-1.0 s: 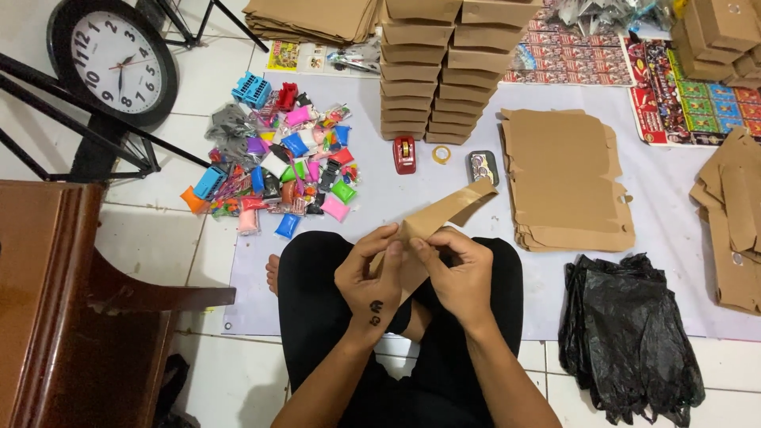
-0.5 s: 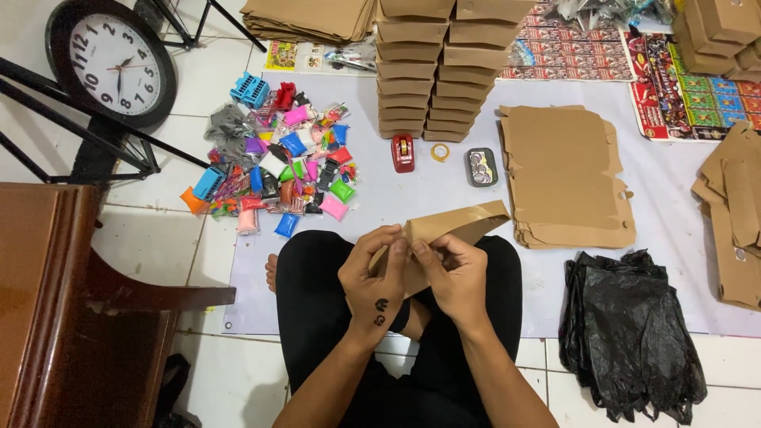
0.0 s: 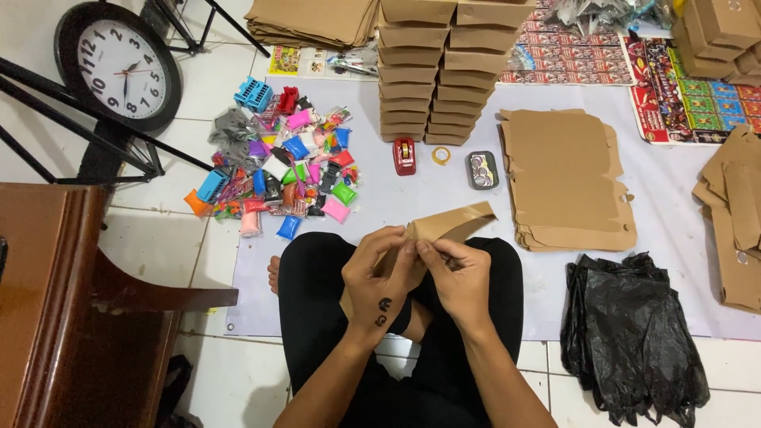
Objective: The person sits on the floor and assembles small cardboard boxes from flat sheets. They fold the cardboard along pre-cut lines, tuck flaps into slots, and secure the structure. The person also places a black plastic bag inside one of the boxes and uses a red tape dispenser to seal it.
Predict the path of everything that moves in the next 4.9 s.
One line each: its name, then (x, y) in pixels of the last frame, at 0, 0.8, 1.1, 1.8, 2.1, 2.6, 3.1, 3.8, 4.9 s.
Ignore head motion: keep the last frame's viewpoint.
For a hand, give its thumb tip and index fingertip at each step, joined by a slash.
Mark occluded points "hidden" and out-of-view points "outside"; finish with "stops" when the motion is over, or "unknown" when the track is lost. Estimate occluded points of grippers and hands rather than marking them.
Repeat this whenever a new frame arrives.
brown cardboard box with hinged lid: (423, 240) (425, 242) (426, 243) (428, 251) (431, 250) (434, 258) (428, 256) (430, 249) (437, 232)
left hand: (413, 241)/(408, 237) (419, 243)/(411, 243) (420, 246)/(413, 244) (426, 259)/(423, 250) (428, 263)/(427, 252) (429, 270)/(425, 261) (431, 266)/(423, 261) (427, 264)/(419, 258) (404, 253)/(419, 228)
right hand: (416, 237)/(415, 256) (423, 253)/(417, 253) (425, 251)/(418, 258) (427, 258)/(419, 260) (431, 260)/(427, 257) (436, 265)/(431, 263) (435, 264)/(422, 253) (428, 255)/(427, 263) (457, 211)/(452, 234)

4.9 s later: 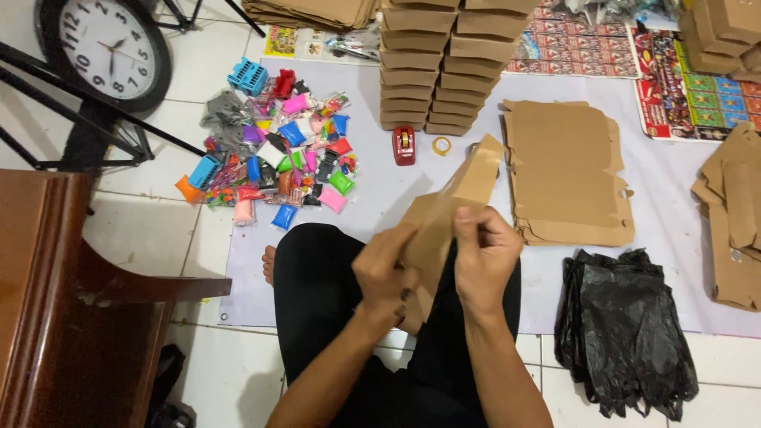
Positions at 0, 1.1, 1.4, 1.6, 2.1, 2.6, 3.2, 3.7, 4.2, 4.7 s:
brown cardboard box with hinged lid: (438, 228) (417, 177) (418, 181) (428, 185) (436, 170) (409, 145) (406, 138) (404, 149) (413, 156) (429, 152)
left hand: (403, 249)/(419, 224) (376, 209)/(391, 210) (366, 175)/(365, 198) (377, 166)/(371, 192) (396, 157)/(394, 158) (373, 139)/(375, 136) (378, 140)/(366, 121) (377, 164)/(358, 143) (381, 181)/(374, 170) (395, 179)/(387, 169)
right hand: (459, 208)/(453, 232) (379, 180)/(394, 184) (497, 183)/(514, 168) (508, 202)/(502, 189) (464, 194)/(461, 187) (448, 186)/(448, 180) (440, 172)/(451, 169) (434, 191)/(447, 189) (445, 203)/(452, 199) (455, 203)/(470, 189)

